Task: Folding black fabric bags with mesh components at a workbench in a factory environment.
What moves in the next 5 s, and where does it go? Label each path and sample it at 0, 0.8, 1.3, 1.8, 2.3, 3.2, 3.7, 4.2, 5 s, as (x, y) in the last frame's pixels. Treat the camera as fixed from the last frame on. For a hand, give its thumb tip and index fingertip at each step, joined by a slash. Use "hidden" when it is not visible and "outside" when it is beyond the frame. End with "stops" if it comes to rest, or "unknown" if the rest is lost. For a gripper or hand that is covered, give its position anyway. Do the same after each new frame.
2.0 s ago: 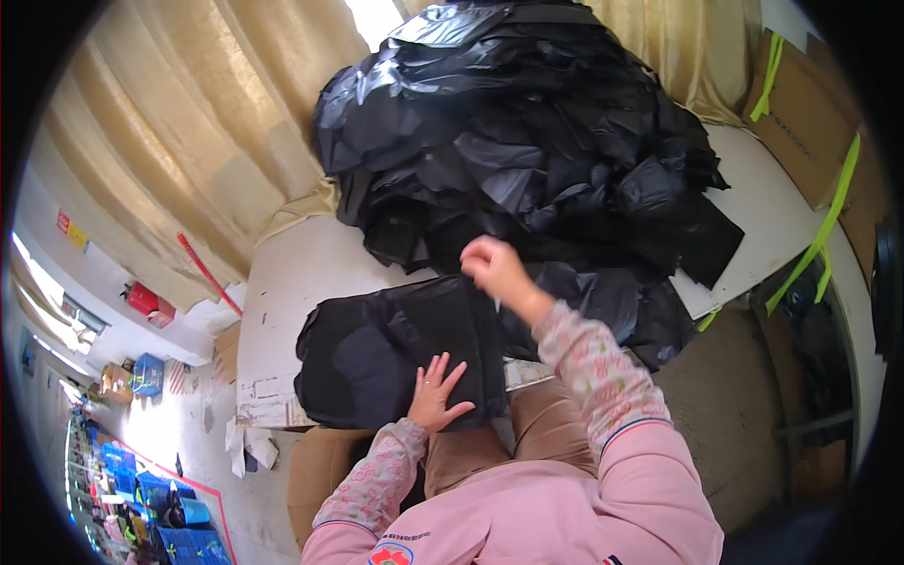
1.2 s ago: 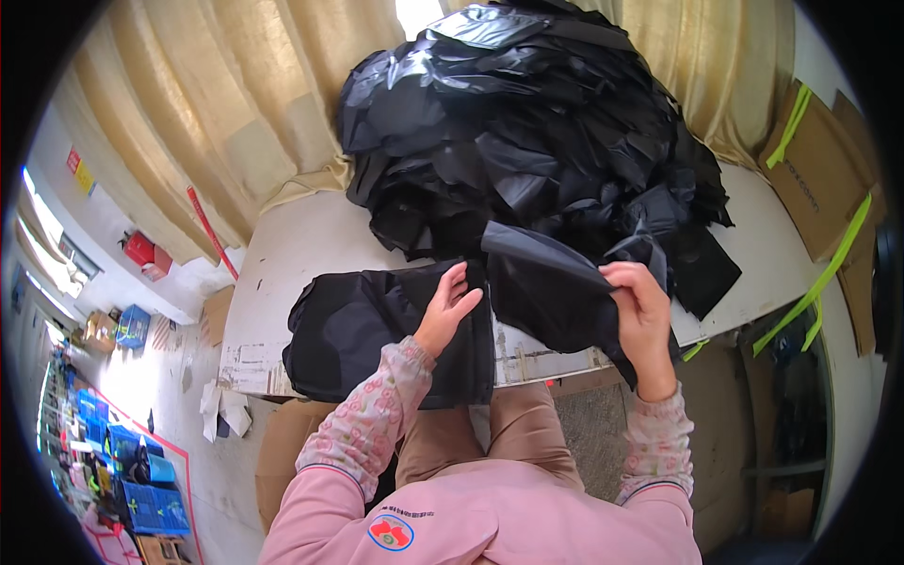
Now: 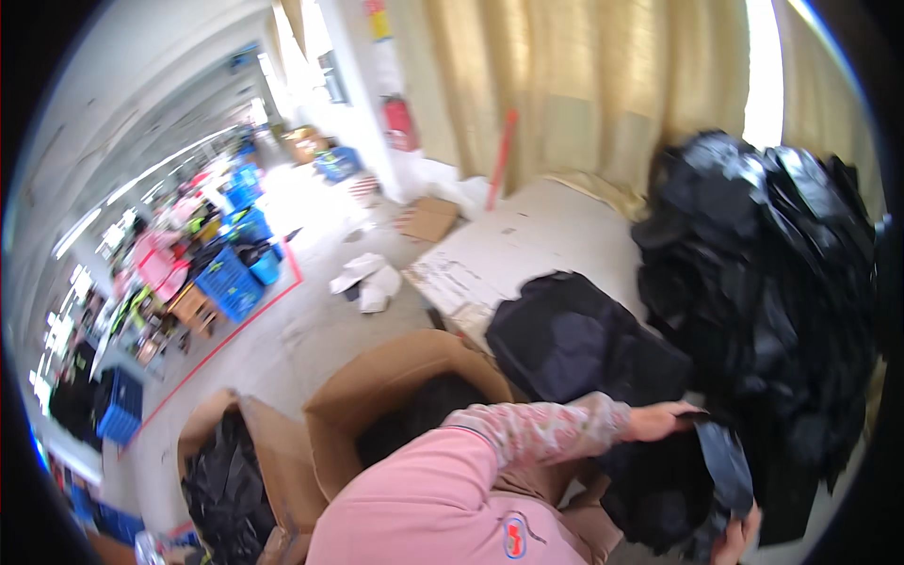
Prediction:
black fabric bag with mesh: (678, 483) (680, 496) (740, 425) (740, 431) (760, 434) (704, 442) (825, 461) (809, 399) (777, 404)
left hand: (697, 433)/(713, 425) (650, 490)/(672, 487) (716, 418)/(730, 418) (707, 358)/(722, 350) (662, 362)/(661, 366) (626, 357)/(678, 385) (736, 395)/(769, 357) (764, 330)/(765, 289) (702, 271)/(706, 252)
right hand: (731, 521)/(737, 503) (710, 470)/(714, 452) (726, 446)/(752, 422) (738, 456)/(756, 444) (808, 439)/(809, 444) (750, 461)/(754, 463) (756, 411)/(775, 396) (818, 436)/(825, 434) (768, 386)/(772, 352)

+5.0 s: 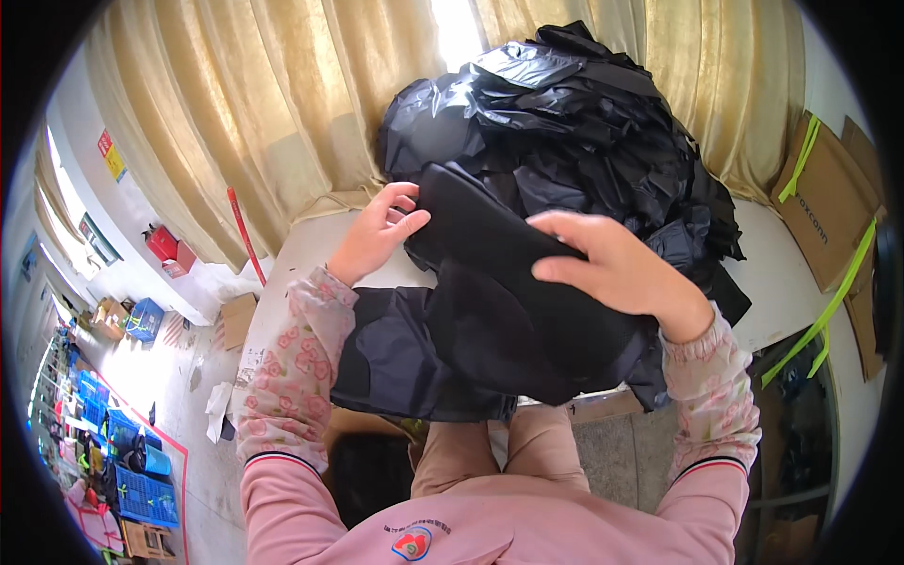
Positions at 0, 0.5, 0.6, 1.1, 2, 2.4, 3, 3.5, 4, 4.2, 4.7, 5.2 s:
black fabric bag with mesh: (516, 297) (390, 251) (429, 242) (442, 338) (483, 335) stops
black fabric bag with mesh: (616, 339) (616, 339) (616, 339) (616, 339) (601, 334) (596, 355) (588, 384) (565, 395) (549, 422) (545, 391) (550, 383) (556, 373)
left hand: (423, 218)/(421, 198) (404, 343)/(430, 334) (352, 335)/(372, 328) (367, 334)/(356, 317) (485, 405)/(485, 370) (542, 377)/(542, 361) (527, 375)/(517, 298) (508, 316)/(536, 320) (492, 340)/(529, 355) (490, 305)/(540, 321) (476, 291)/(511, 309) (505, 336)/(502, 324)
right hand: (540, 267)/(523, 236) (376, 116)/(380, 89) (453, 142)/(442, 106) (496, 370)/(512, 356) (601, 346)/(604, 341) (573, 390)/(574, 380) (596, 353)/(580, 338) (601, 432)/(589, 381) (598, 364)/(593, 356) (602, 340)/(610, 307) (608, 353)/(616, 333) (613, 355)/(622, 336)

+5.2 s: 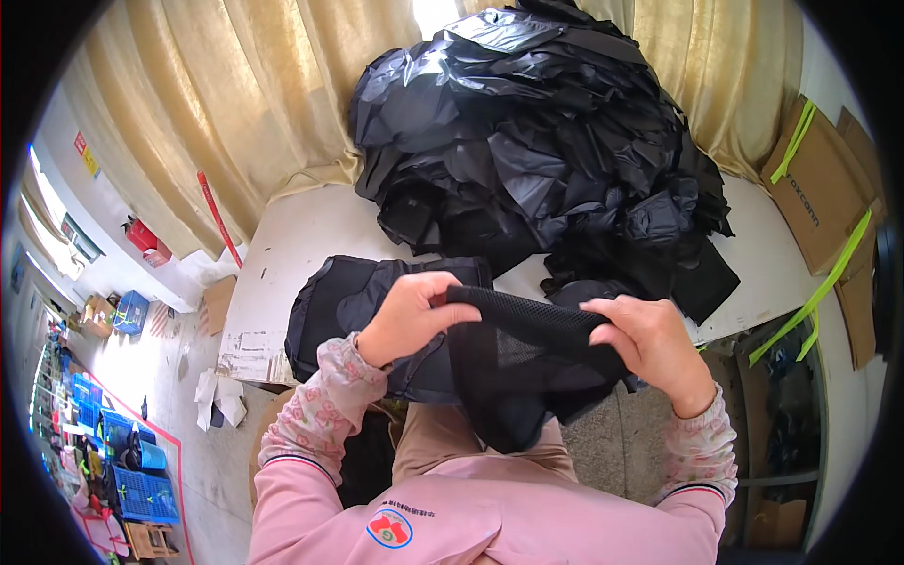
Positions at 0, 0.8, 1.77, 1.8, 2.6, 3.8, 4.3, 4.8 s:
black fabric bag with mesh: (525, 360) (560, 292) (585, 334) (582, 334) (585, 322) (501, 274) (394, 263) (401, 317)
left hand: (475, 316)/(471, 303) (527, 339)/(556, 341) (496, 360)/(504, 327) (500, 358)/(507, 327) (520, 269)/(514, 219) (425, 321)/(441, 342) (287, 305)/(291, 295) (431, 366)/(428, 326)
right hand: (589, 340)/(600, 319) (657, 248)/(638, 231) (669, 270)/(662, 267) (667, 272)/(661, 269) (550, 279)/(554, 255) (452, 172)/(453, 143) (472, 261)/(475, 221) (462, 346)/(477, 325)

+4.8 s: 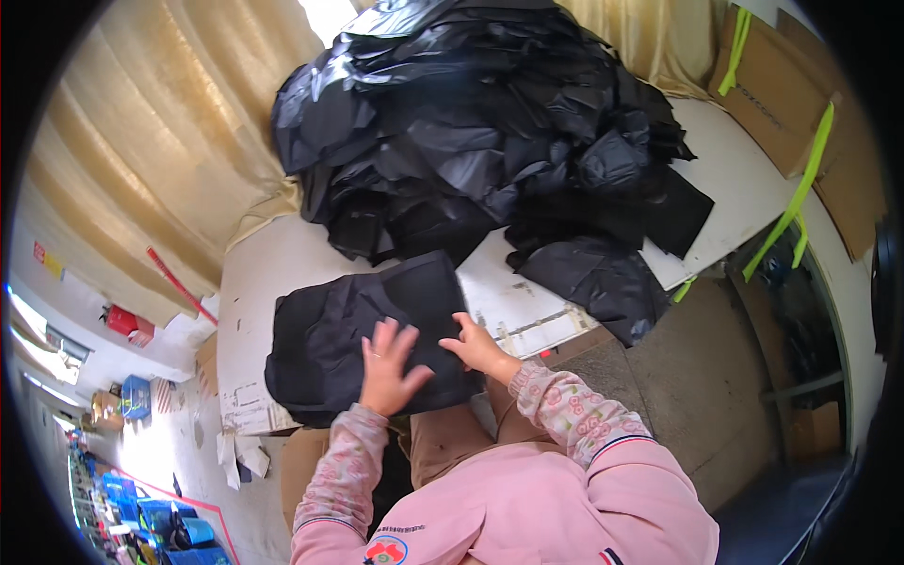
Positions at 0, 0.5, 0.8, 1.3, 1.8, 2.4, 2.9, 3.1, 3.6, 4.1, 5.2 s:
black fabric bag with mesh: (593, 282) (608, 281) (581, 318) (593, 381) (583, 364) (623, 399) (640, 457) (536, 418) (461, 495) (483, 473) (477, 378)
left hand: (420, 373)/(406, 334) (453, 379)/(442, 342) (433, 276)/(435, 258) (522, 342)/(533, 326) (507, 302)/(525, 275) (517, 427)/(556, 387) (511, 311)/(538, 290) (485, 291)/(497, 283) (468, 321)/(480, 282) (496, 342)/(503, 288) (476, 316)/(496, 290)
right hand: (447, 344)/(456, 318) (585, 280)/(591, 265) (559, 315)/(543, 311) (630, 326)/(605, 323) (617, 359)/(619, 330) (579, 278)/(577, 269) (549, 323)/(553, 272) (560, 322)/(561, 292) (586, 335)/(590, 309) (609, 336)/(616, 312) (556, 262)/(565, 256)

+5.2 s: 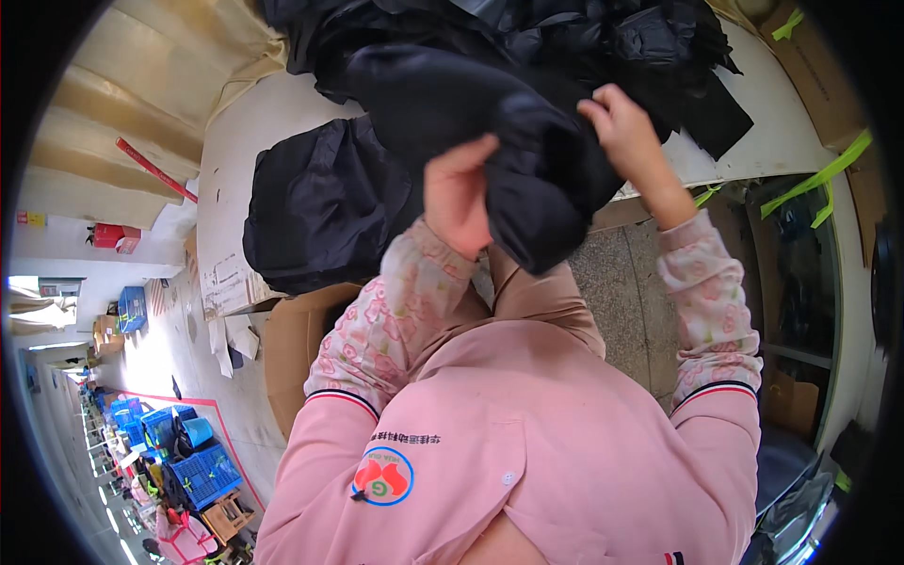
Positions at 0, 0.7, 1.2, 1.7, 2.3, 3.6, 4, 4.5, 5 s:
black fabric bag with mesh: (508, 148) (358, 136) (326, 181) (346, 159) (327, 164) stops
black fabric bag with mesh: (644, 79) (644, 79) (644, 79) (644, 79) (644, 79) (570, 142) (592, 178) (598, 234) (564, 209)
left hand: (484, 142)/(512, 115) (196, 150)/(210, 146) (407, 233)/(397, 185) (455, 266)/(458, 216) unknown
right hand: (582, 110)/(591, 109) (557, 86)/(553, 70) (431, 186)/(450, 175) (427, 86)/(432, 90) (569, 174)/(577, 147) (578, 177)/(563, 164) (605, 210)/(593, 190) (640, 128)/(646, 110) (590, 146)/(600, 94)

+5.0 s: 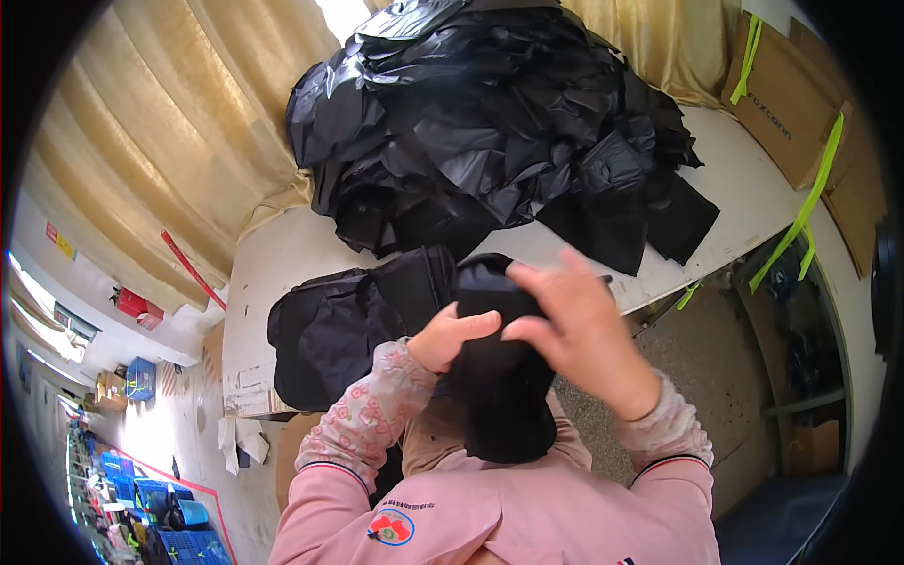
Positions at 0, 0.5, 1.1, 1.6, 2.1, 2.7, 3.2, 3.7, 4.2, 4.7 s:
black fabric bag with mesh: (501, 360) (505, 368) (515, 370) (564, 247) (554, 252) (505, 350) (449, 309) (383, 331) (377, 330) (372, 331)
left hand: (489, 316)/(511, 304) (501, 301)/(514, 289) (473, 340)/(478, 310) (471, 382)/(489, 344) (523, 320)/(547, 315) (391, 322)/(442, 324) (314, 289)/(316, 293) (292, 315)/(278, 296) (449, 405)/(453, 355) (443, 405)/(449, 357)
right hand: (532, 307)/(537, 266) (526, 323)/(530, 309) (567, 336)/(574, 315) (664, 192)/(657, 187) (651, 199)/(631, 194) (595, 274)/(606, 276) (574, 280)/(572, 249) (435, 336)/(447, 317) (428, 256)/(434, 259) (564, 250)/(578, 230)

